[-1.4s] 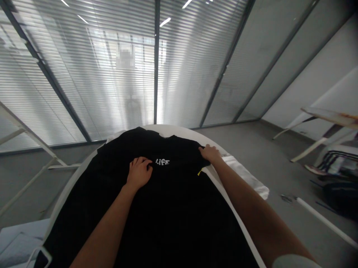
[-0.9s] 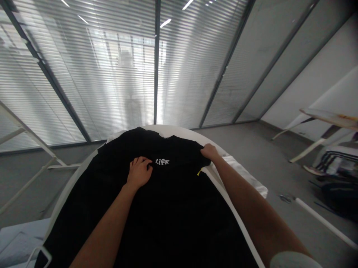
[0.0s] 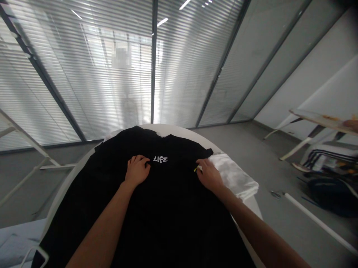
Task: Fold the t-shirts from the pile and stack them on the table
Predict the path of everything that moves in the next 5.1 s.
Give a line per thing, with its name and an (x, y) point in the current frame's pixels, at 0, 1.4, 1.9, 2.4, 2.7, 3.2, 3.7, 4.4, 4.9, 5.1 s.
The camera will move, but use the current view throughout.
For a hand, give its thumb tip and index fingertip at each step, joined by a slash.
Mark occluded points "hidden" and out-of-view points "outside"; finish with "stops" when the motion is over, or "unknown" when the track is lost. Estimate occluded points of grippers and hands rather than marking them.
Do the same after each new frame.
left hand: (148, 164)/(150, 161) (148, 166)/(150, 161) (144, 161)/(147, 159) (106, 156)/(97, 154) (103, 154)/(96, 153) (100, 150)/(98, 144) (109, 149)/(103, 138) (144, 160)/(149, 147) (146, 161)/(146, 151) (145, 161)/(145, 152)
right hand: (200, 168)/(197, 163) (176, 159)/(180, 154) (164, 162)/(167, 154) stops

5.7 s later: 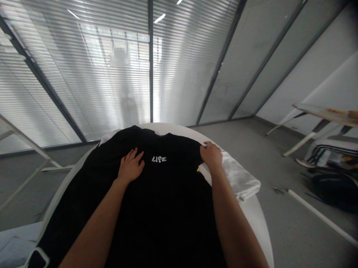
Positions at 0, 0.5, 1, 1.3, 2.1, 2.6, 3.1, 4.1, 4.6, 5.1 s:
right hand: (199, 147)/(199, 144) (200, 148)/(204, 155) (201, 144)/(201, 145) (203, 147)/(202, 151) (203, 144)/(200, 149) (198, 151)/(196, 150) (196, 155)/(200, 142) unknown

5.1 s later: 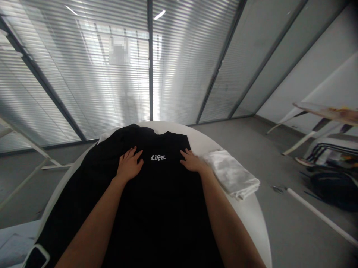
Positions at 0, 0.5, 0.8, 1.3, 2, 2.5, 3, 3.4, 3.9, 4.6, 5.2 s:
right hand: (182, 161)/(181, 151) (188, 152)/(183, 146) (198, 143)/(194, 139) (184, 156)/(182, 143) (195, 137)/(192, 143) (180, 140)/(177, 146) (174, 150)/(176, 145) (191, 148)/(188, 145) (185, 150)/(183, 143) (181, 148)/(183, 139) (158, 148)/(160, 133)

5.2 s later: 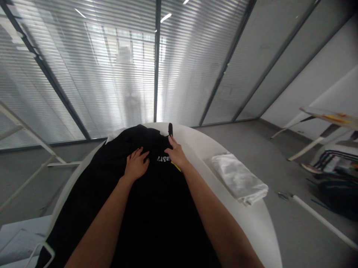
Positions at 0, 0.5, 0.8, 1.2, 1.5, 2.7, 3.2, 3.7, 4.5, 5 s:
black t-shirt with white and yellow print: (161, 189) (150, 188) (149, 189) (151, 189) (154, 190) (155, 191) (161, 192) (181, 181) stops
left hand: (148, 158)/(149, 152) (132, 149)/(140, 145) (133, 150)/(138, 147) (136, 151)/(134, 145) (133, 154)/(132, 149) (137, 156)/(131, 150) (145, 156)/(146, 150) (168, 153)/(168, 152) (166, 185)/(160, 173) (168, 188)/(168, 171)
right hand: (166, 150)/(167, 135) (134, 150)/(138, 136) (130, 156)/(133, 140) (148, 158)/(143, 148) (172, 176)/(167, 175) (164, 167)/(160, 160) (175, 166)/(168, 156) unknown

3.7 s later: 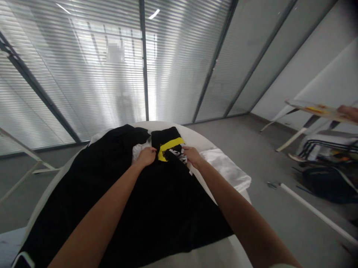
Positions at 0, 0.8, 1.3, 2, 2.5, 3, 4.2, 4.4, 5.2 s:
left hand: (154, 152)/(155, 150) (151, 184)/(146, 172) (153, 187)/(153, 170) (155, 202)/(159, 193) (147, 192)/(152, 194) (158, 203)/(164, 185) (159, 221)/(170, 199) (163, 221)/(169, 198) (161, 207)/(167, 193)

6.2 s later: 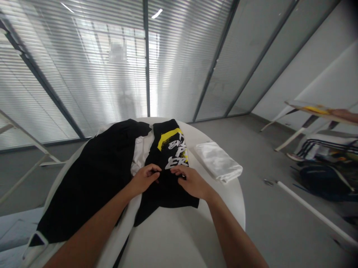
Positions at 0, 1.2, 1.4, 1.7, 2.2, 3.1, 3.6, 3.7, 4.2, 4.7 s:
left hand: (160, 173)/(161, 171) (160, 180)/(163, 165) (161, 182)/(166, 170) (149, 162)/(151, 161) (147, 171)/(149, 173) (155, 181)/(157, 177) (161, 217)/(170, 213) (162, 225)/(172, 221) (158, 178)/(154, 169) (158, 183)/(160, 167)
right hand: (179, 180)/(169, 172) (175, 174)/(170, 172) (174, 171)/(170, 172) (171, 190)/(165, 169) (190, 190)/(172, 172) (187, 177)/(182, 165) (207, 193)/(191, 187) (207, 196)/(193, 188) (189, 170)/(193, 181) (181, 175)/(180, 166)

